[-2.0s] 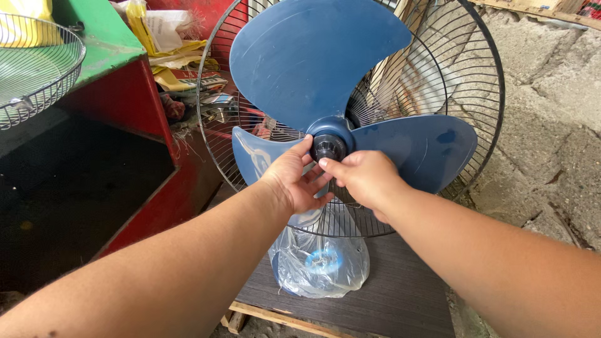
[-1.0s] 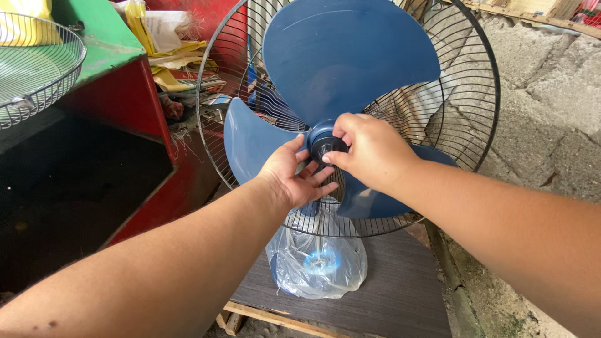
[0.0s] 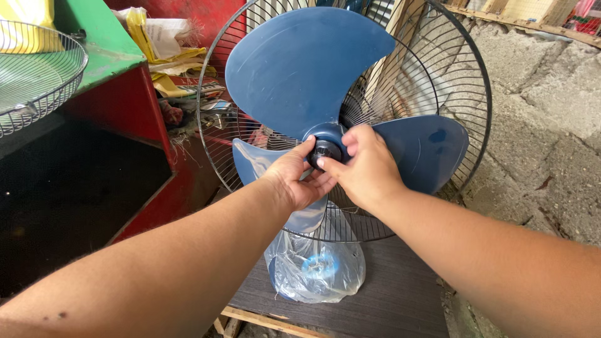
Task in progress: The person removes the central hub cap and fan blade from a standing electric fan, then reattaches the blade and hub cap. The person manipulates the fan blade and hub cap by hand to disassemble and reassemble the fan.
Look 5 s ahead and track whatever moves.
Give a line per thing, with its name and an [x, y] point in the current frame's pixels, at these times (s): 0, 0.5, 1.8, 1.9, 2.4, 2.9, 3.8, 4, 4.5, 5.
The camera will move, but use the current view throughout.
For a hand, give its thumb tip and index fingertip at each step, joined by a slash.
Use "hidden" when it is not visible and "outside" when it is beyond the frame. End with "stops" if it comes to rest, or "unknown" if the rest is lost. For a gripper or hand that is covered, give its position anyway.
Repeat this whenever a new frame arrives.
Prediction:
right hand: [322, 162]/[347, 140] [327, 163]/[324, 142] [322, 173]/[318, 139] [324, 169]/[314, 140] [329, 168]/[341, 152] [323, 173]/[335, 174] [329, 166]/[330, 148] [328, 166]/[321, 141] [327, 171]/[340, 154] [322, 163]/[332, 137]

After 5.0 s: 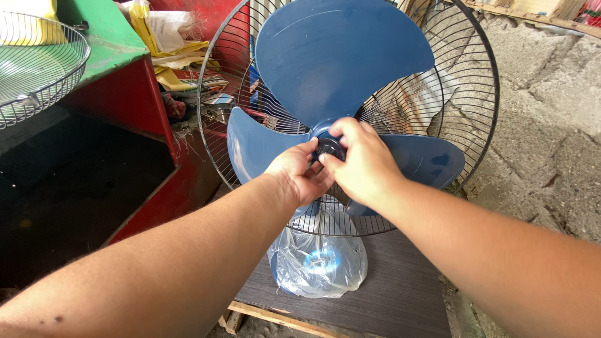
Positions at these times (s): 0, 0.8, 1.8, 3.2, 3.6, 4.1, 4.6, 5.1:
black round hub cap: [329, 150] [329, 157] [352, 167] [274, 191] [224, 191] [58, 119] outside hidden
left hand: [314, 137]/[323, 151] [306, 135]/[315, 150] [294, 145]/[316, 158] [251, 188]/[258, 194] [207, 198]/[211, 201] [41, 115]/[32, 107] outside outside
right hand: [325, 158]/[335, 131] [335, 166]/[332, 149] [347, 173]/[345, 166] [287, 197]/[282, 176] [247, 184]/[232, 176] [97, 107]/[80, 101] [30, 80]/[29, 84] [12, 85]/[10, 89]

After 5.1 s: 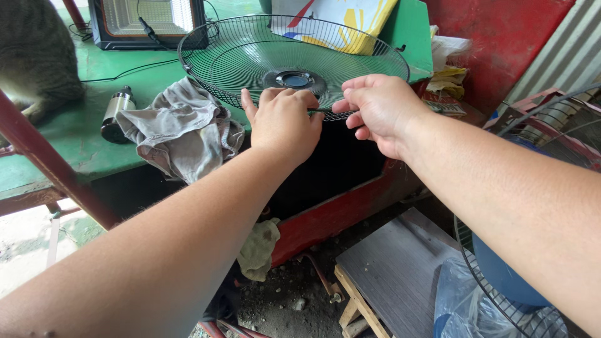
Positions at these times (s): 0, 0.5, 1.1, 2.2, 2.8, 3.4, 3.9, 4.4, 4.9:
blue three-wing fan blade: [526, 263] [526, 263] [526, 263] outside outside outside outside outside outside
left hand: [320, 117]/[313, 107] [360, 143]/[352, 90] [466, 264]/[436, 208] [574, 284]/[549, 230] [590, 298]/[544, 243] [584, 297]/[542, 245] [561, 265]/[548, 224] [559, 271]/[578, 225] [588, 309]/[574, 225]
right hand: [347, 90]/[341, 91] [399, 144]/[393, 142] [558, 274]/[565, 260] outside [597, 293]/outside [597, 292]/outside outside [570, 283]/outside [589, 286]/outside

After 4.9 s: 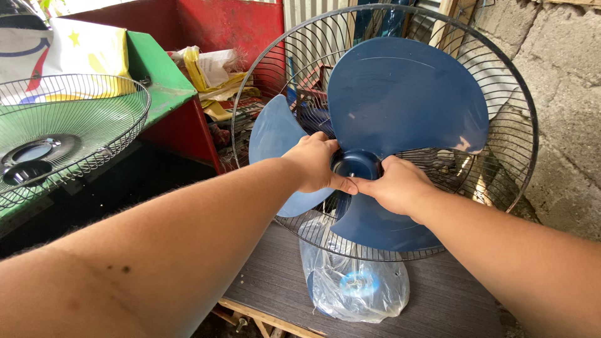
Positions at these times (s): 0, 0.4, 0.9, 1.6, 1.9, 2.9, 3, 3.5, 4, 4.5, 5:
blue three-wing fan blade: [357, 169] [355, 168] [349, 164] [346, 162] [342, 162] [346, 163] [346, 163] [348, 162] [350, 166] stops
left hand: [356, 198]/[336, 146] [354, 198]/[334, 145] [320, 163]/[325, 180] [348, 168]/[356, 171] [343, 169]/[350, 169] [346, 170]/[352, 179] [344, 169]/[350, 180] [348, 171]/[362, 183] [347, 186]/[326, 137] [337, 199]/[331, 161] [350, 196]/[343, 156]
right hand: [350, 183]/[376, 177] [346, 181]/[376, 174] [358, 178]/[381, 167] [335, 80]/[320, 37] [347, 75]/[333, 37] [363, 185]/[379, 174] [362, 177]/[390, 149] [358, 168]/[363, 168] [362, 172]/[368, 170] [344, 189]/[377, 182] [345, 184]/[384, 168]

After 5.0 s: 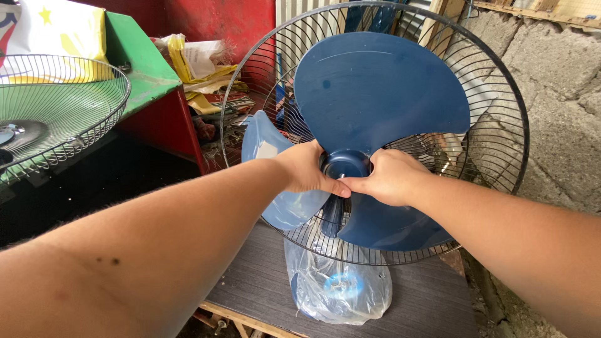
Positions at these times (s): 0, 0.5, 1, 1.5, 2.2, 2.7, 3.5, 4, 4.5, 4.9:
left hand: [348, 199]/[340, 157] [346, 199]/[341, 160] [355, 154]/[340, 160] [359, 144]/[330, 163] [368, 155]/[343, 167] [370, 156]/[348, 154] [380, 144]/[356, 196] [380, 153]/[348, 187] [381, 151]/[347, 194] [385, 156]/[344, 187]
right hand: [342, 186]/[379, 172] [342, 189]/[381, 170] [342, 192]/[385, 175] [341, 179]/[340, 197] [348, 178]/[340, 192] [346, 180]/[340, 193] [338, 185]/[334, 191] [338, 180]/[339, 188] [337, 178]/[334, 183] [335, 174]/[332, 186]

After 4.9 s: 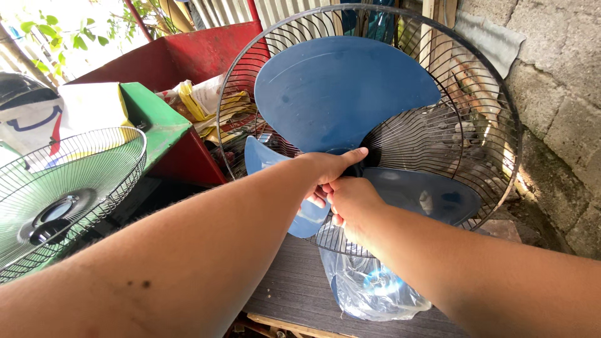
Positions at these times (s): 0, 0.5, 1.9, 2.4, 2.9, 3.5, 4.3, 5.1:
left hand: [370, 148]/[342, 187] [365, 147]/[346, 193] [360, 142]/[361, 190] [359, 138]/[359, 190] [344, 170]/[350, 185] [346, 178]/[338, 181] [338, 175]/[331, 187] [337, 172]/[328, 188]
right hand: [329, 177]/[327, 190] [326, 178]/[325, 186] [337, 182]/[330, 182] [343, 176]/[336, 189] [349, 180]/[353, 191] [341, 156]/[349, 149] [364, 178]/[358, 174] [352, 177]/[350, 182]

